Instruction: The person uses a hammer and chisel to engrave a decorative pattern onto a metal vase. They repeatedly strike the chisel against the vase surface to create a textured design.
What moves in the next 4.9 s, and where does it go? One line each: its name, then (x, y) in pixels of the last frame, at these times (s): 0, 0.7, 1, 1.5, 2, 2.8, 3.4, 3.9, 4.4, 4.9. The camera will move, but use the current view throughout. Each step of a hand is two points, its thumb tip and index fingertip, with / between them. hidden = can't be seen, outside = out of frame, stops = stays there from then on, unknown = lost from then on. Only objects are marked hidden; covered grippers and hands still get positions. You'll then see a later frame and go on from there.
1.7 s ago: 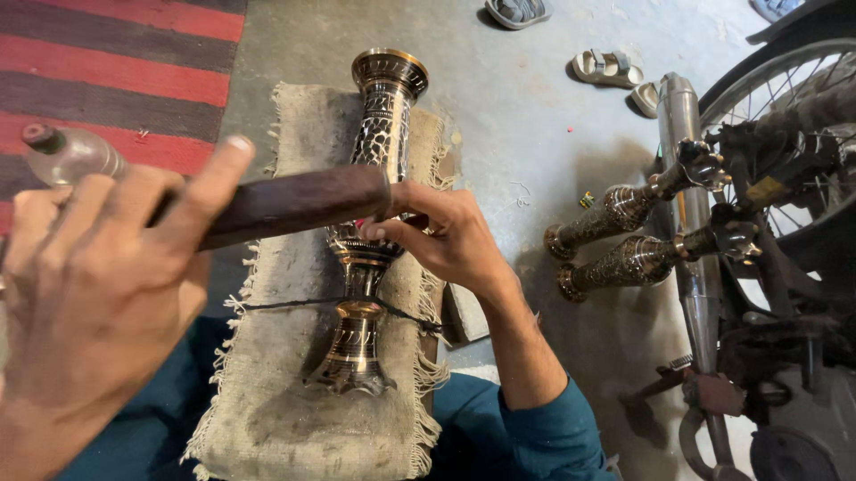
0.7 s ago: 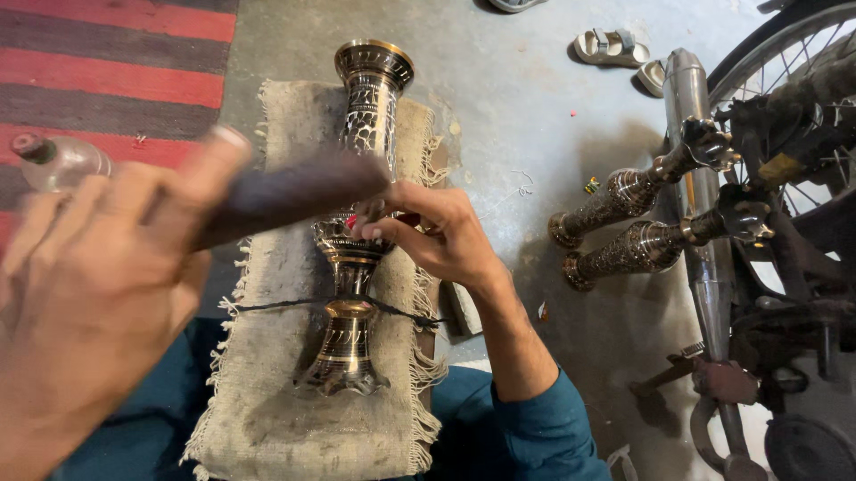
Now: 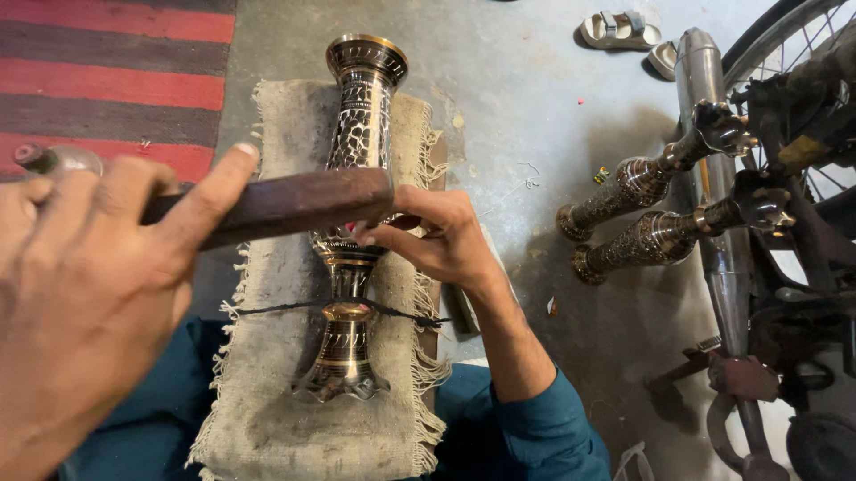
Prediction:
dark wooden mallet stick: (247, 211) (201, 212) (196, 315) (161, 337) (161, 337) (152, 289) (114, 261) (111, 250) (76, 243) (121, 252)
small metal chisel: (369, 226) (442, 214) (480, 241) (461, 287) (345, 213) (253, 200) (240, 203) (243, 205) (250, 204) (262, 201)
engraved black and brass vase: (353, 234) (353, 234) (353, 234) (350, 220) (341, 218) (351, 224) stops
left hand: (190, 237)/(234, 155) (175, 272)/(171, 174) (206, 339)/(205, 276) (385, 412)/(389, 383) (340, 416)/(334, 398) (163, 345)/(126, 281) (151, 314)/(91, 244) (148, 296)/(78, 208) (137, 305)/(41, 216) (158, 297)/(84, 209)
right hand: (369, 232)/(361, 214) (431, 218)/(441, 202) (482, 239)/(485, 229) (457, 289)/(470, 261) (342, 231)/(350, 200) (259, 219)/(250, 177) (248, 220)/(236, 182) (252, 224)/(240, 186) (261, 218)/(246, 187) (271, 216)/(258, 185)

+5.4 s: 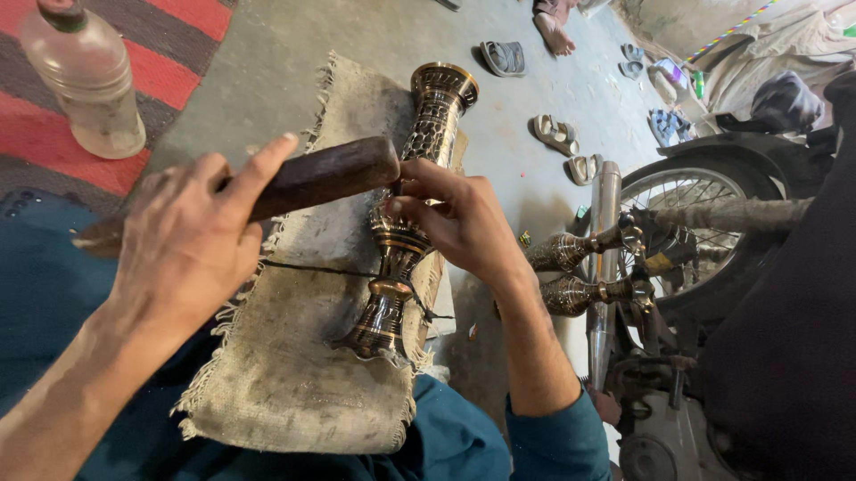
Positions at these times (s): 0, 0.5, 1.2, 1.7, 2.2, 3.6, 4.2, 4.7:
dark wooden mallet stick: (267, 190) (273, 182) (291, 176) (300, 168) (300, 148) (327, 165) (349, 185) (359, 167)
small metal chisel: (396, 190) (402, 191) (410, 188) (417, 192) (417, 200) (426, 202) (430, 209) (434, 212)
left hand: (258, 223)/(275, 125) (259, 215)/(286, 124) (259, 214)/(294, 119) (285, 224)/(291, 122) (295, 219)/(288, 105) (292, 226)/(337, 133) (303, 211)/(361, 132) (315, 212)/(379, 135)
right hand: (399, 200)/(393, 173) (403, 205)/(394, 174) (411, 204)/(408, 173) (417, 210)/(420, 181) (416, 215)/(416, 183) (430, 220)/(426, 185) (431, 220)/(431, 199) (435, 224)/(436, 199)

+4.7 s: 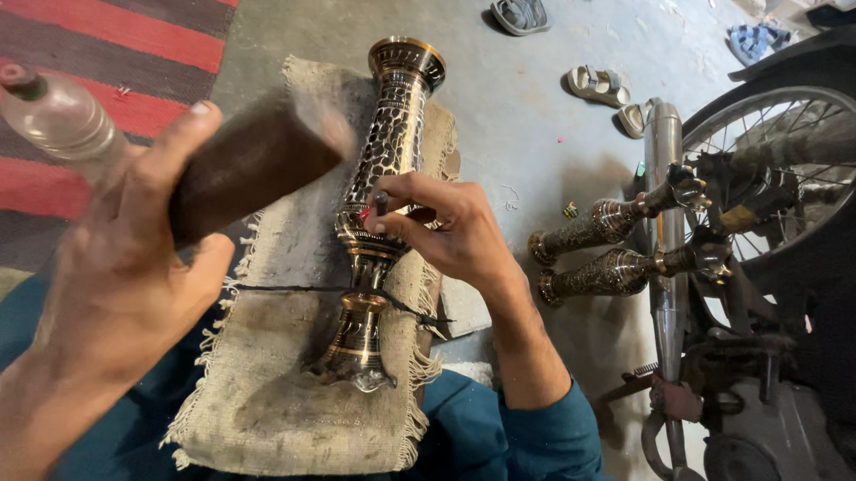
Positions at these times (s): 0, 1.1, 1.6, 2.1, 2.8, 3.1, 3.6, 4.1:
dark wooden mallet stick: (234, 174) (264, 178) (280, 170) (293, 199) (311, 193) (323, 188) (219, 209) (224, 273)
small metal chisel: (379, 206) (392, 207) (396, 210) (404, 222) (406, 221) (449, 227) (509, 235) hidden
left hand: (217, 233)/(233, 131) (225, 227)/(250, 117) (237, 233)/(288, 133) (230, 217)/(297, 137) (237, 210)/(316, 134) (284, 192)/(347, 123) (205, 266)/(208, 171) (245, 294)/(248, 232)
right hand: (383, 219)/(376, 190) (395, 223)/(386, 193) (398, 225)/(391, 195) (399, 227)/(394, 208) (402, 230)/(401, 209) (406, 232)/(402, 215) (513, 237)/(516, 227) outside

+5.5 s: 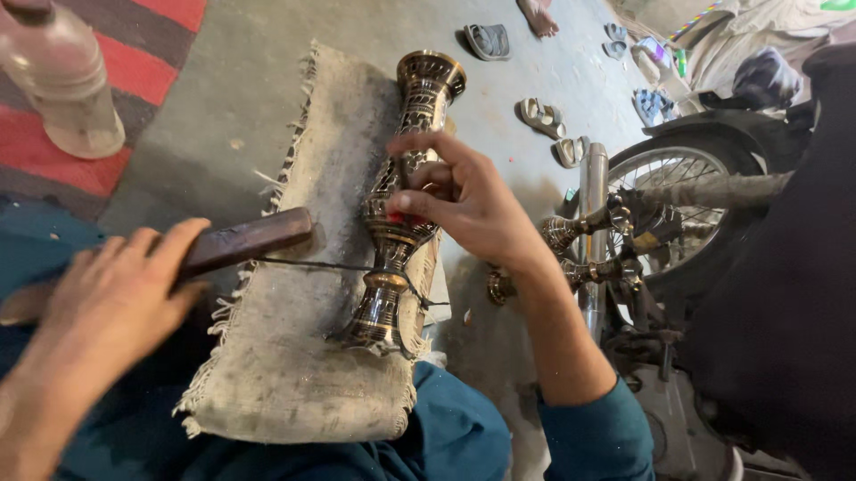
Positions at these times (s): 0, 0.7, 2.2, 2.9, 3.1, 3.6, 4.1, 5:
dark wooden mallet stick: (181, 258) (214, 230) (245, 202) (244, 184) (256, 199) (254, 176) (273, 194) (279, 196)
small metal chisel: (400, 174) (366, 166) (361, 179) (368, 176) (370, 178) (377, 180) (385, 185) (394, 189)
left hand: (201, 290)/(195, 221) (224, 272)/(189, 241) (228, 257)/(221, 154) (245, 243)/(211, 142) (250, 241)/(231, 145) (256, 231)/(224, 130) (254, 241)/(274, 155) (245, 240)/(277, 150)
right hand: (401, 201)/(395, 154) (367, 188)/(371, 148) (364, 198)/(360, 170) (374, 198)/(372, 174) (373, 197)/(367, 165) (379, 199)/(378, 166) (382, 200)/(383, 181) (395, 203)/(397, 181)

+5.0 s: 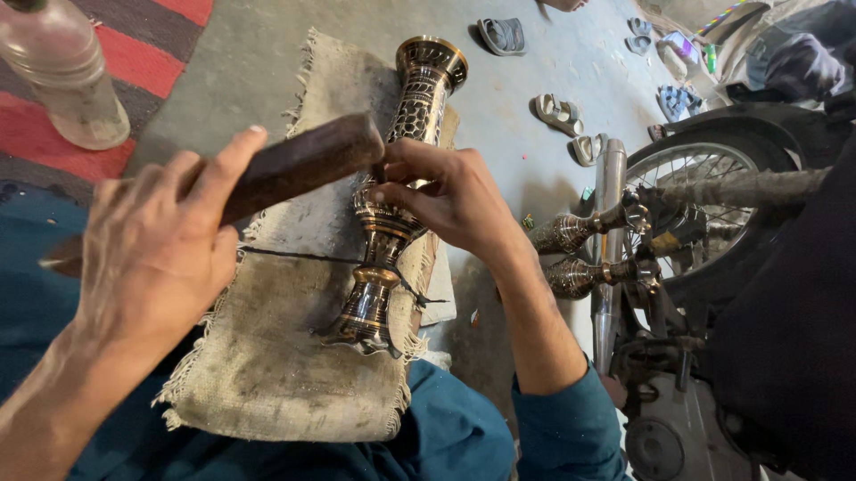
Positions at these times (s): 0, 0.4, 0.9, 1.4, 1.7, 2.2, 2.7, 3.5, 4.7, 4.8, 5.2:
dark wooden mallet stick: (254, 180) (262, 164) (260, 179) (259, 169) (268, 144) (290, 167) (296, 166) (315, 145) (345, 175) (351, 173) (355, 169)
small metal chisel: (379, 175) (382, 173) (391, 178) (396, 177) (399, 177) (405, 180) (410, 188) (416, 189) (431, 208) stops
left hand: (222, 228)/(247, 130) (242, 228)/(239, 115) (222, 217)/(265, 126) (224, 212)/(273, 114) (247, 204)/(246, 89) (251, 216)/(293, 110) (226, 192)/(306, 114) (276, 201)/(312, 85) (279, 176)/(380, 118) (287, 172)/(385, 111) (287, 177)/(375, 116)
right hand: (379, 190)/(382, 167) (384, 192)/(385, 156) (389, 193)/(388, 164) (393, 194)/(396, 172) (398, 195)/(400, 166) (400, 199)/(401, 177) (403, 201)/(406, 183) (417, 204)/(417, 177) (427, 213)/(425, 193) stops

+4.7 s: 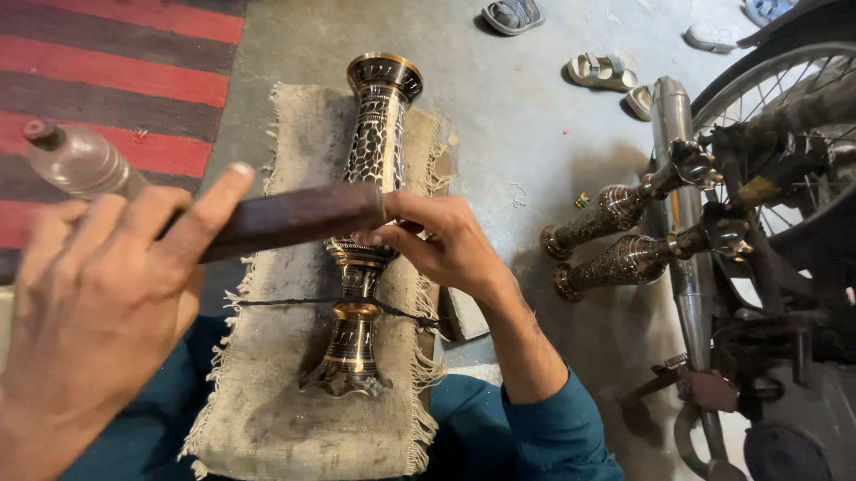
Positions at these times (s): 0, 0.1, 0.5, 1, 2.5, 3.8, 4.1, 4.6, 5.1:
dark wooden mallet stick: (241, 227) (237, 225) (253, 217) (254, 210) (184, 278) (171, 303) (195, 298) (176, 251) (189, 256)
small metal chisel: (377, 230) (378, 230) (379, 231) (382, 232) (530, 229) (295, 194) (290, 200) (291, 203) (292, 210)
left hand: (184, 243)/(243, 163) (183, 239)/(231, 157) (193, 242)/(238, 162) (198, 227)/(253, 149) (160, 336)/(159, 261) (190, 321)/(170, 255) (192, 339)/(180, 297) (186, 306)/(143, 230) (190, 302)/(168, 206)
right hand: (375, 235)/(364, 216) (372, 238)/(365, 216) (378, 237)/(369, 216) (385, 238)/(379, 224) (528, 235)/(532, 225) (296, 217)/(296, 183) (297, 213)/(289, 182) (302, 214)/(289, 184) (300, 219)/(284, 191)

